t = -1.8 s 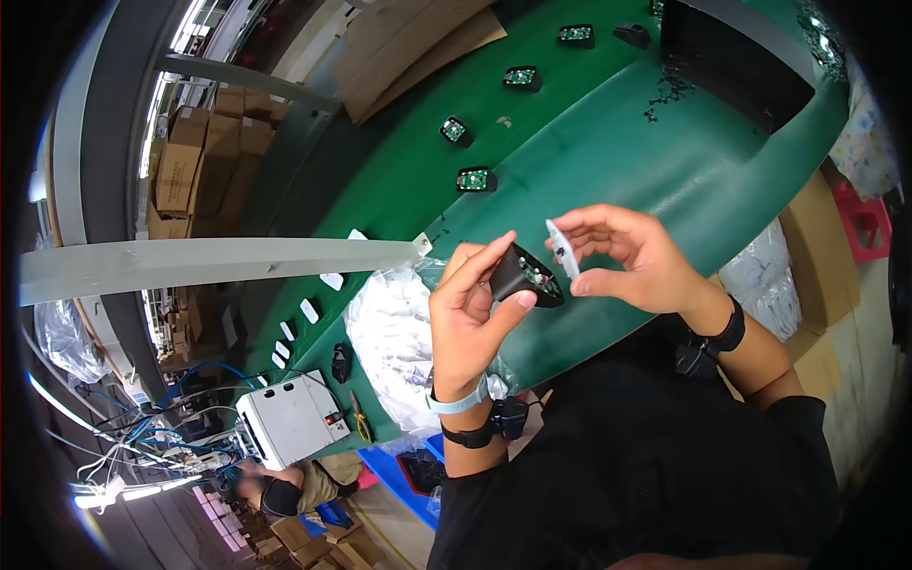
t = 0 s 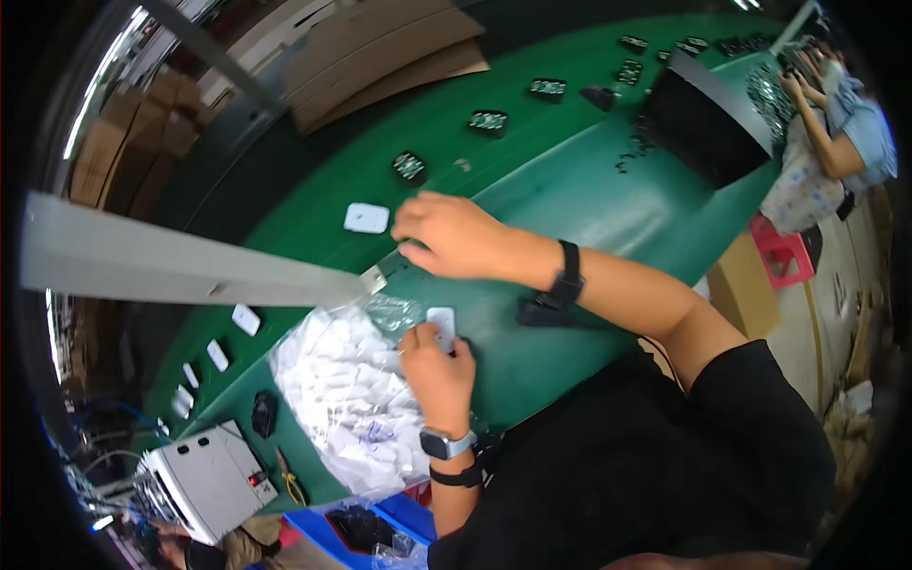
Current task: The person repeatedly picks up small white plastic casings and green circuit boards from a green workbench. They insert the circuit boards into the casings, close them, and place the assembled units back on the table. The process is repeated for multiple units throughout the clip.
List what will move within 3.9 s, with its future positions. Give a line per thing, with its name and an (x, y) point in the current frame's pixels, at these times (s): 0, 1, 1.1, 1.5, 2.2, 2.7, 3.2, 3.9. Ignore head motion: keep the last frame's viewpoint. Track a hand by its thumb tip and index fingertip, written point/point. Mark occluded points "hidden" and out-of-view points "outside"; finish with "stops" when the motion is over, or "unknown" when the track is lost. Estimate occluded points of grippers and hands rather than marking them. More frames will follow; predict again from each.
white plastic cover: (440, 328) (501, 323) (522, 307) (564, 305) (537, 324) (527, 343) (548, 343) (617, 263)
tiny black button: hidden hidden (636, 164) (587, 297) (560, 324) (541, 341) (553, 340) (617, 257)
left hand: (454, 343)/(438, 333) (507, 324)/(506, 306) (535, 321)/(529, 298) (576, 325)/(564, 281) (541, 338)/(537, 309) (523, 350)/(529, 327) (532, 340)/(545, 323) (438, 225)/(433, 202)
right hand: (414, 245)/(412, 234) (638, 157)/(639, 154) (642, 172)/(642, 173) (604, 295)/(606, 284) (579, 328)/(589, 318) (558, 334)/(555, 314) (570, 377)/(536, 317) (631, 274)/(588, 234)

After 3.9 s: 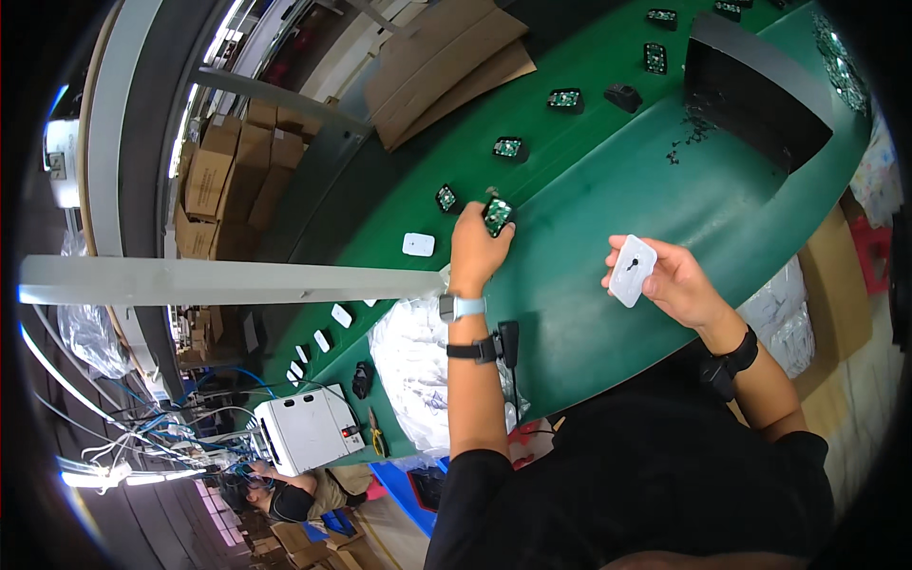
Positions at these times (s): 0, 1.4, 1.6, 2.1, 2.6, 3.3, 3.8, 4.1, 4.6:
white plastic cover: (631, 271) (577, 287) (538, 265) (470, 198) (453, 219) stops
black casing with circuit board: (496, 215) (559, 286) (532, 269) hidden hidden hidden hidden hidden hidden
black casing with circuit board: (449, 198) (449, 198) (449, 198) (434, 205) (423, 241) (568, 305) (549, 317) (566, 312) (563, 331)
tiny black button: hidden hidden hidden hidden hidden hidden (641, 176) (590, 276) (601, 308)
left hand: (496, 229)/(490, 210) (561, 302)/(540, 271) (535, 277)/(518, 256) (456, 202)/(431, 204) (441, 243)/(415, 237) (568, 321)/(545, 286) (529, 328)/(535, 285) (570, 327)/(553, 282) (486, 366)/(482, 342)
right hand: (641, 284)/(610, 239) (579, 318)/(577, 264) (553, 287)/(552, 255) (489, 212)/(487, 197) (532, 227)/(531, 211) (682, 142)/(680, 139) (651, 176)/(654, 171) (604, 278)/(607, 271) (610, 309)/(613, 304)

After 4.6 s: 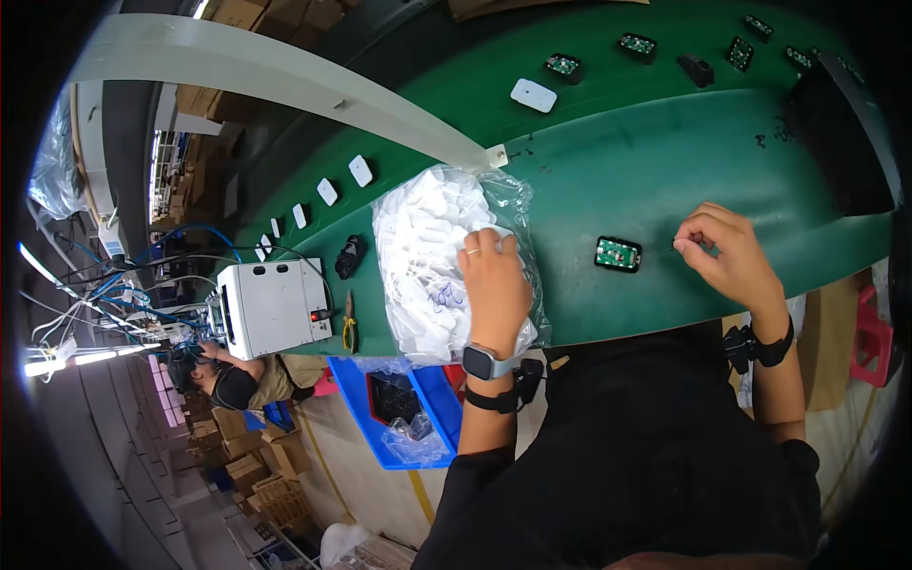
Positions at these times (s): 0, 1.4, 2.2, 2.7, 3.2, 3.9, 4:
black casing with circuit board: (617, 254) (617, 254) (617, 254) (617, 254) (618, 257) (616, 220) (612, 217)
white plastic cover: hidden (625, 230) (632, 244) (666, 228) (643, 253) (627, 219) (624, 216)
tiny black button: (674, 241) (650, 232) (646, 240) (677, 220) hidden hidden hidden
left hand: (514, 268)/(518, 239) (633, 253)/(634, 213) (627, 238)/(636, 225) (597, 277)/(600, 226) (619, 279)/(611, 231) (618, 237)/(604, 204) (617, 234)/(602, 202)
right hand: (683, 246)/(688, 241) (666, 238)/(675, 231) (642, 269)/(641, 209) (678, 243)/(663, 185) (645, 285)/(653, 234) (637, 248)/(641, 222) (636, 245)/(638, 219)

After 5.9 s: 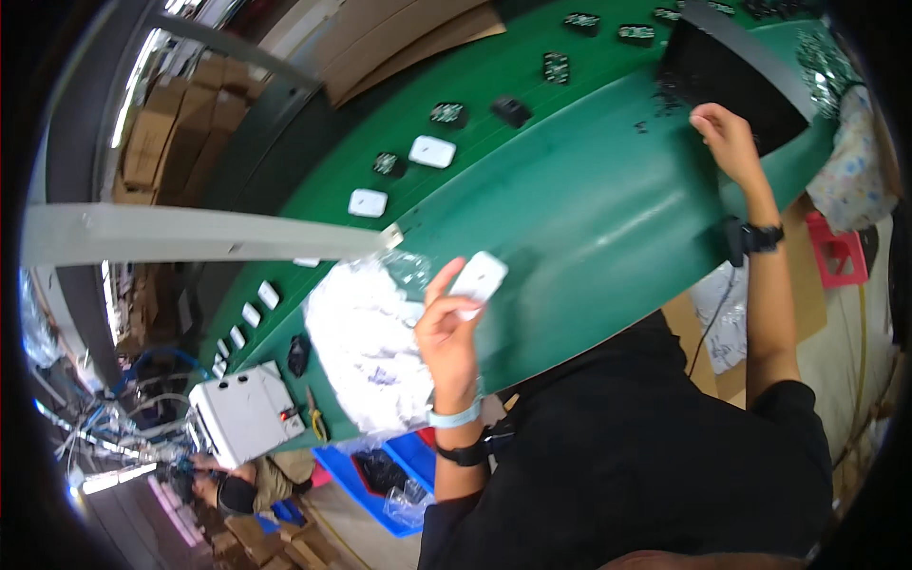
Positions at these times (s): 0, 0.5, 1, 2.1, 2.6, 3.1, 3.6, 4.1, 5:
black casing with circuit board: (388, 165) (388, 165) (388, 165) (388, 165) (388, 165) (388, 165) (388, 165) (427, 187) (543, 259)
white plastic cover: (477, 282) (524, 273) (509, 280) (502, 271) (515, 279) (523, 290) (577, 221) (614, 253) (594, 249)
tiny black button: hidden (544, 268) (521, 274) (517, 271) (523, 279) (528, 287) (582, 215) (616, 248) (594, 242)
left hand: (483, 307)/(476, 307) (525, 314)/(525, 295) (527, 305)/(493, 258) (508, 278)/(494, 251) (524, 288)/(508, 259) (515, 292)/(506, 267) (433, 209)/(426, 214) (364, 181)/(348, 185) (507, 289)/(471, 228)
right hand: (695, 119)/(693, 120) (549, 268)/(561, 257) (541, 280)/(542, 269) (538, 281)/(534, 264) (547, 278)/(550, 269) (540, 335)/(506, 261) (586, 250)/(569, 184) (622, 290)/(602, 214) (616, 269)/(565, 208)

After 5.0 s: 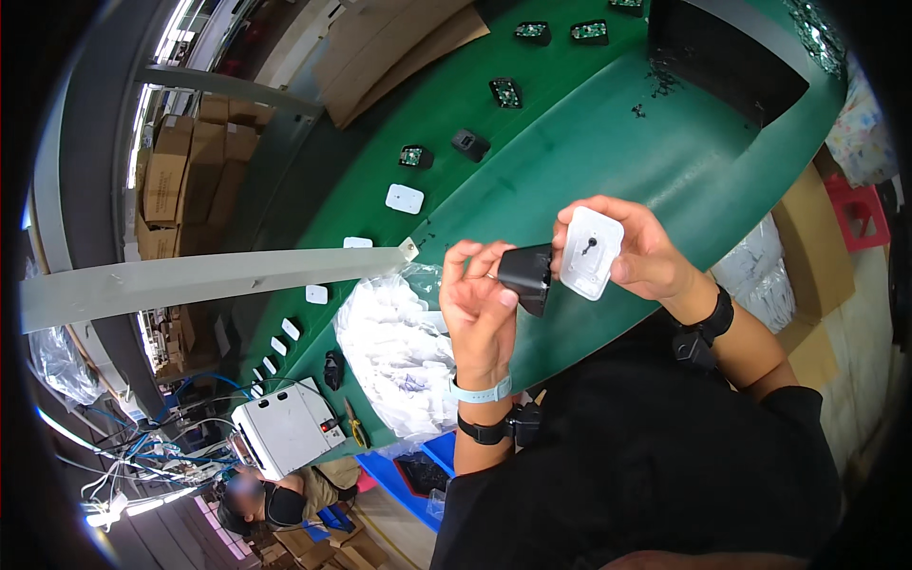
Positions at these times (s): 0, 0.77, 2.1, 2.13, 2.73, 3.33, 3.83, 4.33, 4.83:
white plastic cover: (590, 252) (553, 258) (456, 136) (446, 154) stops
black casing with circuit board: (415, 157) (415, 157) (403, 167) (404, 169) (454, 207) (525, 269) stops
white plastic cover: hidden hidden hidden hidden hidden hidden hidden (497, 297) (548, 306)
left hand: (512, 296)/(474, 239) (526, 287)/(497, 245) (418, 167)/(391, 161) (420, 170)/(393, 162) (482, 232)/(454, 185) (511, 291)/(492, 263) (441, 327)/(439, 311) (472, 287)/(464, 269) (531, 295)/(535, 279)
right hand: (614, 270)/(562, 211) (558, 300)/(544, 228) (491, 150)/(495, 132) (498, 152)/(502, 135) (655, 121)/(651, 111) (664, 135)/(667, 134) (679, 168)/(681, 164) (621, 234)/(617, 227) (569, 293)/(557, 280)

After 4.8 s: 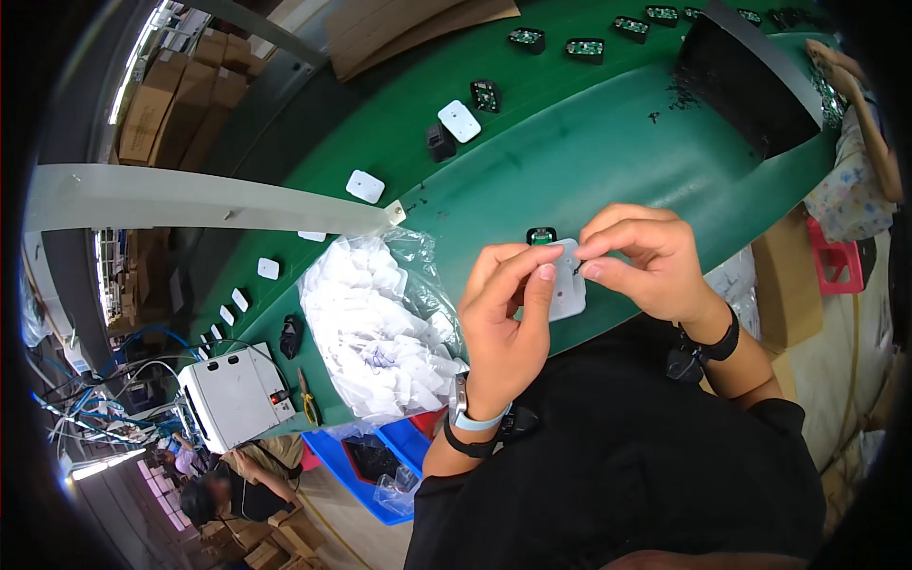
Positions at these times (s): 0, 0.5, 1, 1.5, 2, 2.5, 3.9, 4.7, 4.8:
black casing with circuit board: (542, 239) (542, 239) (542, 239) (542, 239) (542, 239) (542, 239) hidden (541, 251) (537, 257)
white plastic cover: (564, 281) (582, 307) (558, 265) (551, 252) (551, 246) (547, 256) (563, 245) (606, 234) (600, 235)
tiny black button: (577, 268) (576, 257) (581, 262) (570, 254) (565, 243) (557, 254) (569, 242) (605, 230) (597, 232)
left hand: (547, 267)/(554, 249) (566, 270)/(568, 259) (545, 259)/(524, 225) (537, 260)/(521, 212) (542, 266)/(529, 227) (549, 259)/(533, 232) (551, 243)/(556, 228) (547, 276)/(523, 235) (541, 284)/(517, 234)
right hand: (588, 269)/(580, 253) (584, 263)/(589, 247) (592, 263)/(602, 252) (585, 258)/(596, 252) (579, 250)/(596, 247) (567, 253)/(566, 231) (572, 275)/(551, 205) (610, 264)/(594, 193) (605, 267)/(588, 198)

